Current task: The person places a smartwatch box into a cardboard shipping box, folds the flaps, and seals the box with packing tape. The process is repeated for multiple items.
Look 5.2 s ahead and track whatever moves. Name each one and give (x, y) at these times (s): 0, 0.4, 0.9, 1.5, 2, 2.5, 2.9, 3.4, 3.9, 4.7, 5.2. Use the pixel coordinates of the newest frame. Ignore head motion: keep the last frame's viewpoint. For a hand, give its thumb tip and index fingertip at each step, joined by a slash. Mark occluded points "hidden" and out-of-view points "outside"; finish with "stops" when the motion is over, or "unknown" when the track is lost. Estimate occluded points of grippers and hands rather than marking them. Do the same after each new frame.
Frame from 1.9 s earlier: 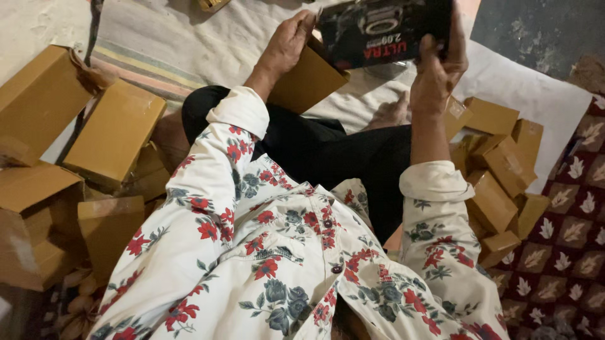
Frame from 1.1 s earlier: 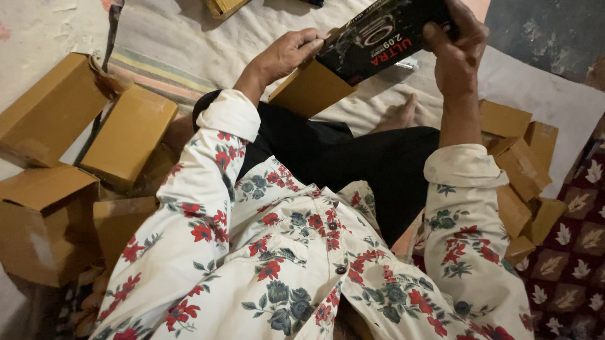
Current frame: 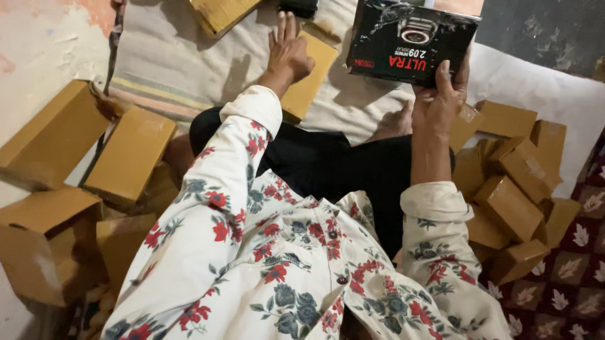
black smartwatch box: (412, 40) (430, 31) (430, 38) (428, 48) (413, 54) (389, 59) (393, 57) (349, 64) (321, 80) (284, 94) (281, 95)
brown cardboard shipping box: (308, 74) (308, 68) (287, 60) (297, 78) (307, 94) (301, 104) (302, 105) (291, 108) stops
left hand: (309, 55)/(301, 41) (343, 52)/(324, 32) (337, 53)/(341, 54) (320, 68)/(319, 38) (318, 78)/(313, 59) (310, 70)/(306, 67) (306, 77)/(308, 65) (305, 66)/(301, 61) (302, 59)/(292, 62) (292, 54)/(287, 51) (291, 58)/(282, 59)
right hand: (445, 63)/(465, 44) (464, 55)/(487, 37) (473, 53)/(498, 37) (472, 58)/(495, 43) (455, 67)/(478, 49) (424, 81)/(450, 61) (430, 78)/(455, 57) (387, 80)/(413, 49) (358, 81)/(361, 53) (314, 86)/(297, 74) (301, 93)/(288, 77)

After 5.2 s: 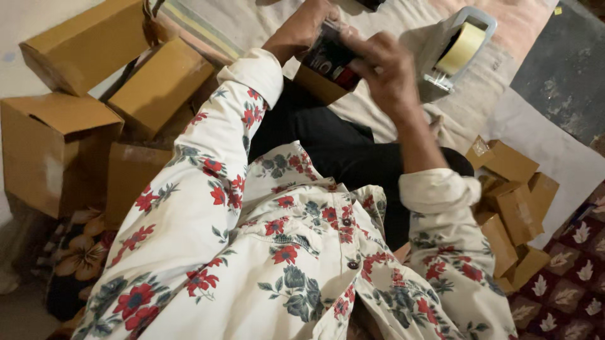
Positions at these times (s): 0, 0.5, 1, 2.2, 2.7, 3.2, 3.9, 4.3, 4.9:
black smartwatch box: (334, 57) (323, 62) (332, 54) hidden hidden hidden hidden hidden hidden
brown cardboard shipping box: (323, 81) (323, 72) (326, 66) (380, 56) (357, 144) (351, 160) (354, 159) (381, 152) (404, 130)
left hand: (345, 26)/(335, 25) (343, 23)/(326, 22) (339, 29)/(321, 25) (401, 19)/outside (372, 112)/(359, 97) (355, 130)/(363, 107) (370, 134)/(357, 119) (413, 149)/(423, 115) (437, 126)/(434, 107)
right hand: (353, 62)/(349, 38) (330, 81)/(327, 58) (343, 72)/(335, 48) (418, 21)/(453, 3) (388, 111)/(391, 118) (397, 129)/(380, 124) (376, 142)/(385, 127) (471, 111)/(471, 115) (480, 92)/(476, 99)

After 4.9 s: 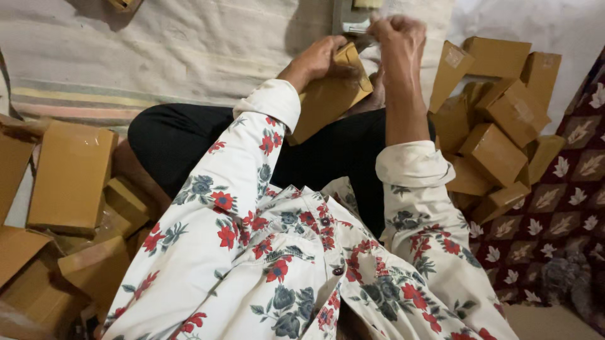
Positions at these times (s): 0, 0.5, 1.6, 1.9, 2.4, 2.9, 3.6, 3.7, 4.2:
brown cardboard shipping box: (327, 94) (309, 106) (316, 111) (285, 97) (255, 128) (251, 137) (259, 139) stops
strip of clear packing tape: (357, 25) (356, 45) (363, 64) (346, 85) (296, 145) (263, 122) (266, 115) (266, 115) (266, 125)
left hand: (355, 77)/(347, 53) (331, 83)/(322, 62) (343, 85)/(335, 55) (294, 60)/(269, 42) (258, 113)/(223, 97) (262, 127)/(198, 98) (265, 130)/(208, 99) (266, 132)/(217, 100) (267, 143)/(219, 101)
right hand: (375, 24)/(376, 33) (360, 65)/(361, 69) (360, 73)/(366, 82) (347, 89)/(351, 96) (299, 131)/(302, 142) (271, 133)/(279, 147) (259, 118)/(277, 139) (259, 120)/(277, 139) (256, 135)/(275, 140)

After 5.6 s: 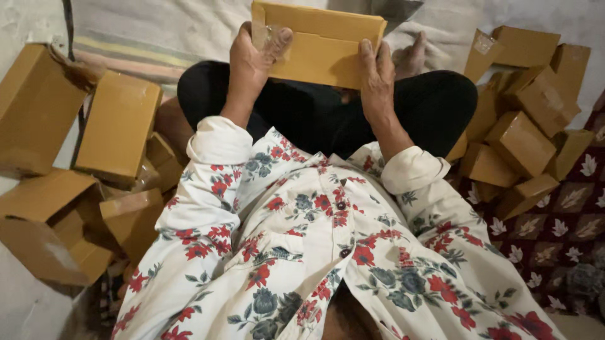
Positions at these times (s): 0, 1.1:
brown cardboard shipping box: (318, 45) (291, 22)
left hand: (293, 35)/(265, 28) (242, 15)/outside
right hand: (364, 50)/(361, 51) (360, 41)/outside

